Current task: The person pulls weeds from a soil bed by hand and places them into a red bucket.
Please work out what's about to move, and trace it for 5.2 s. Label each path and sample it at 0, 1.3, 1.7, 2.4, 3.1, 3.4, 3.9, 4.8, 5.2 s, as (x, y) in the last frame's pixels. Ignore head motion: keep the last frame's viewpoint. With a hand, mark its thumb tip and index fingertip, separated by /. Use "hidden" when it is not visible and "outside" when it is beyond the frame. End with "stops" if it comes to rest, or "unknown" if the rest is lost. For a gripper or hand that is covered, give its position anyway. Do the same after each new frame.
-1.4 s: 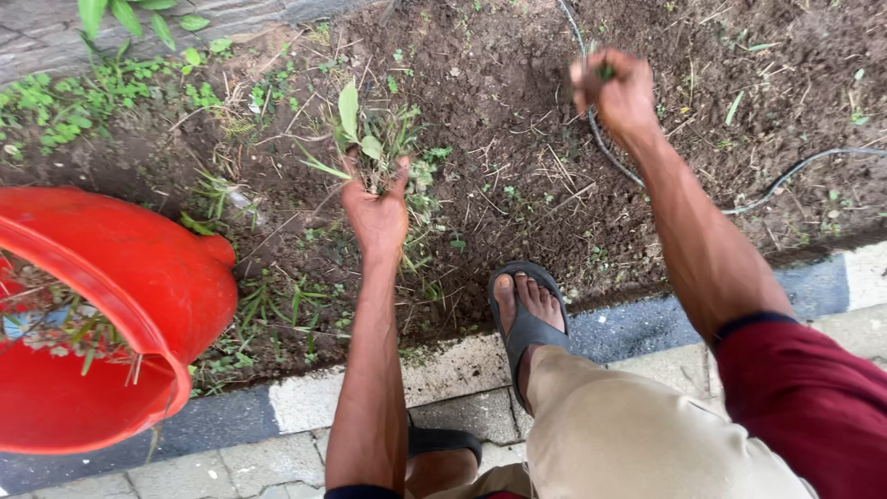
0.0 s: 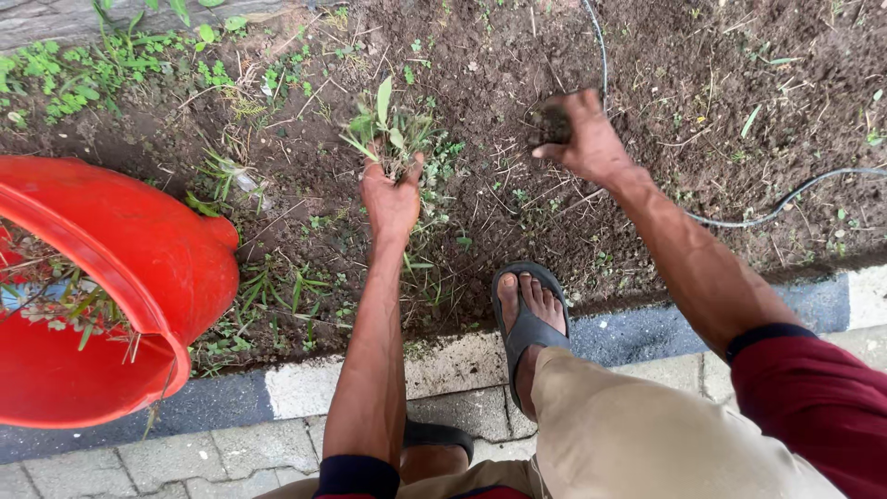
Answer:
large bunch of leafy weeds: (391, 136) (414, 131) (373, 137) (327, 163) (284, 207) (296, 208) (299, 211) (298, 218) (288, 223)
small muddy clump of weeds: (554, 122) (528, 203) (575, 108) (444, 173) (385, 124) (365, 158) (352, 162) (457, 63) (411, 69)
left hand: (422, 155)/(371, 142) (425, 172)/(395, 136) (397, 170)/(374, 136) (345, 198)/(310, 176) (289, 231)/(255, 214) (319, 245)/(286, 224) (320, 257)/(289, 233) (322, 252)/(280, 227) (313, 261)/(276, 227)
right hand: (550, 136)/(546, 117) (531, 224)/(518, 199) (575, 106)/(564, 104) (462, 170)/(433, 166) (375, 124)/(370, 123) (370, 158)/(345, 145) (345, 176)/(328, 140) (439, 68)/(428, 64) (402, 78)/(394, 64)

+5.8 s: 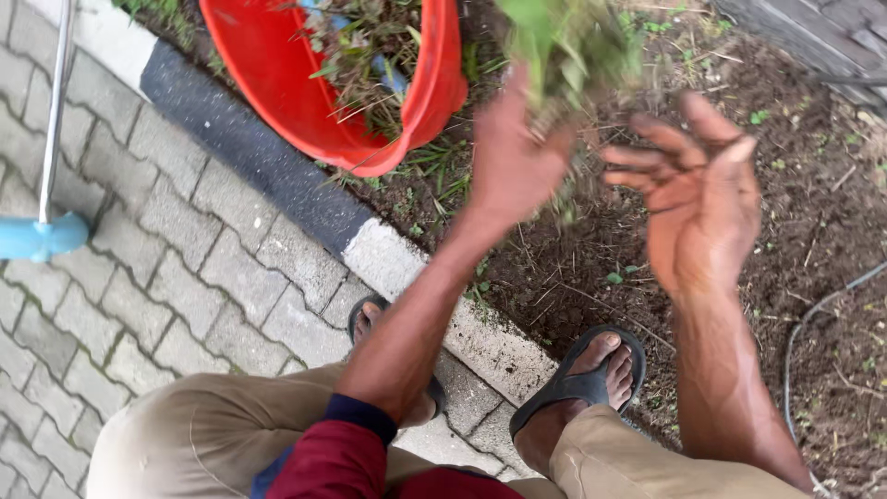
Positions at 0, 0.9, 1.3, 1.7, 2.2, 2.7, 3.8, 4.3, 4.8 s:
left hand: (573, 118)/(565, 60) (216, 65)/(194, 36) (388, 166)/(382, 165) (471, 162)/(471, 150) (847, 255)/(873, 215) outside (811, 300)/(824, 282) (829, 261)/(855, 247) (879, 284)/outside
right hand: (741, 146)/(684, 119) (554, 200)/(547, 186) (525, 202)/(521, 195) (632, 202)/(633, 189) outside outside outside outside outside

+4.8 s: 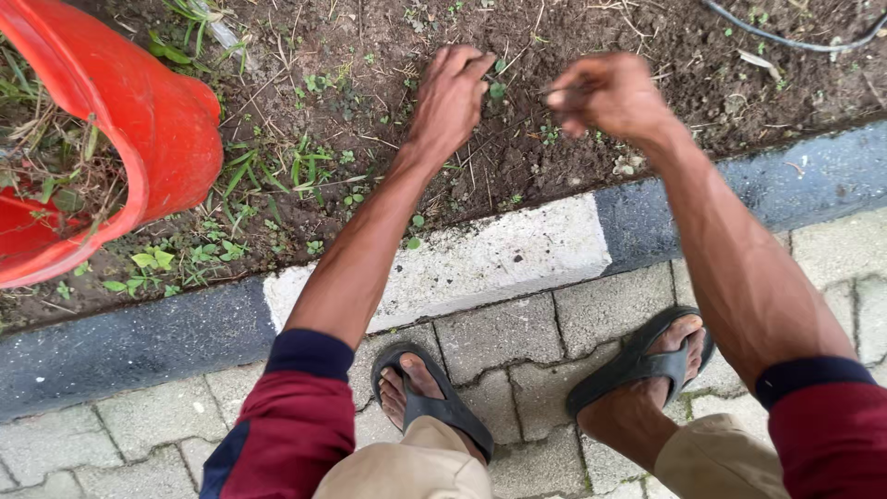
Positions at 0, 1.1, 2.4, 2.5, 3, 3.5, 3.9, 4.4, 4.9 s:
handful of small weeds and roots: (571, 100) (521, 190) (409, 194) (420, 157) (418, 215) (403, 212) (398, 159) (387, 139) (421, 112)
handful of grassy weeds: hidden hidden hidden hidden (340, 221) (338, 235) (290, 186) (307, 158) (395, 304)
left hand: (480, 82)/(489, 61) (380, 197)/(385, 182) (368, 248)/(383, 229) (374, 249)/(395, 230) (360, 217)/(369, 216) (355, 244)/(350, 222) (308, 207)/(300, 178) (298, 168)/(308, 161) (407, 309)/(406, 300)
right hand: (561, 92)/(552, 98) (509, 204)/(495, 193) (419, 192)/(403, 197) (420, 162)/(409, 166) (439, 220)/(418, 236) (422, 217)/(400, 208) (390, 171)/(386, 172) (385, 143)/(377, 143) (306, 185)/(285, 166)

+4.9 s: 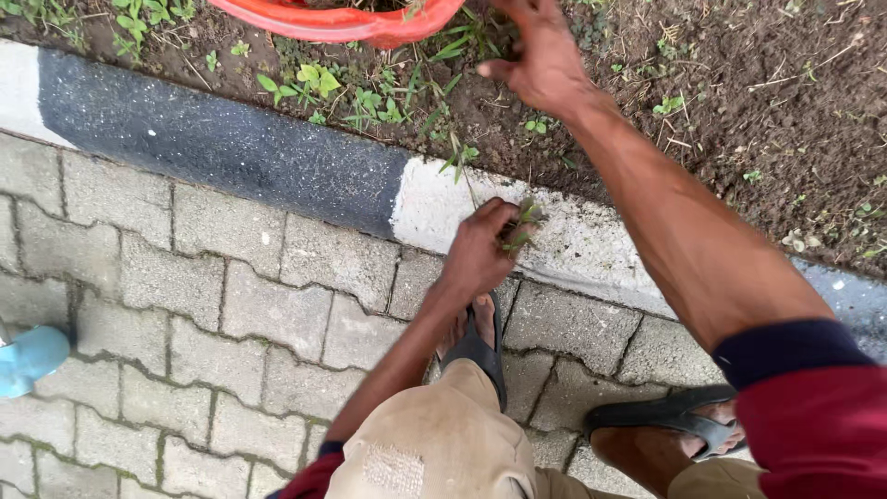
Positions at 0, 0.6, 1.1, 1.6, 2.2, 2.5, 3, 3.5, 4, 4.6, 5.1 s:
handful of small weeds and roots: (687, 51) (763, 37) (688, 23) outside (707, 29) (766, 54) (680, 86) (677, 15) (686, 24) (740, 51) (601, 66)
handful of grassy weeds: (518, 227) (473, 113) (524, 58) (572, 141) (498, 68) (552, 64) (562, 194) (549, 107) (589, 64) (436, 122) (407, 129)
left hand: (527, 238)/(532, 230) (474, 118)/(483, 93) (505, 76)/(524, 71) (572, 154)/(581, 146) (497, 81)/(511, 57) (548, 94)/(567, 66) (578, 194)/(580, 197) (545, 99)/(561, 89) (595, 75)/(612, 54) (449, 107)/(449, 101) (416, 122)/(420, 111)
right hand: (504, 68)/(500, 36) (760, 14)/(769, 21) (676, 14)/(659, 10) outside unknown

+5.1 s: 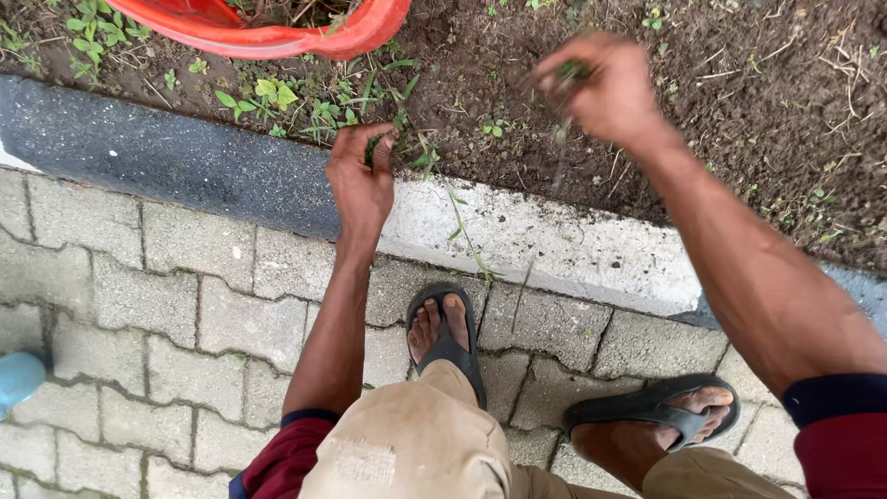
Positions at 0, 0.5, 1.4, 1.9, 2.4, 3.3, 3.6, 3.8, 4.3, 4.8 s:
red plastic bucket: (266, 24) (266, 24) (266, 24) (266, 24) outside (82, 54) stops
handful of small weeds and roots: (568, 76) (664, 2) hidden hidden hidden hidden hidden hidden hidden hidden
handful of grassy weeds: (377, 147) (411, 121) (409, 208) hidden hidden hidden hidden hidden hidden hidden
left hand: (386, 140)/(390, 128) (407, 157)/(425, 122) (388, 200)/(394, 198) unknown
right hand: (548, 76)/(541, 75) outside unknown

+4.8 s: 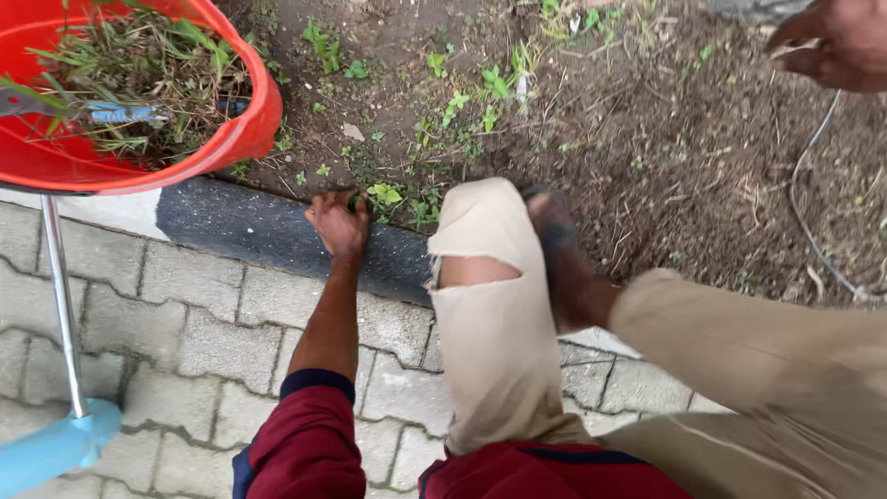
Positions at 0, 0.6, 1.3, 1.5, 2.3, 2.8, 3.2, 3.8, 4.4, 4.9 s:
small tuft of green weeds: hidden hidden (473, 202) (472, 231) (477, 140) (480, 223) (483, 191) (463, 206) (510, 206) (510, 220)
small tuft of green weeds: hidden hidden hidden (415, 226) (423, 231) (360, 228) (406, 260) (378, 248) (464, 256) (425, 246)
left hand: (362, 200)/(355, 193) (375, 215)/(373, 217) (402, 262)/(403, 238) (405, 237)/(406, 225) (425, 256)/(423, 225) (363, 221)/(359, 214) (396, 268)/(409, 258) (368, 251)/(370, 238) (478, 277)/(475, 262) (421, 244)/(429, 237)
right hand: (773, 53)/(767, 34) (490, 202)/(475, 193) (463, 213)/(450, 211) (471, 244)/(444, 219) (474, 139)/(469, 139) (480, 230)/(463, 227) (471, 211)/(465, 211) (461, 224)/(454, 224) (506, 216)/(494, 220) (503, 224)/(496, 219)

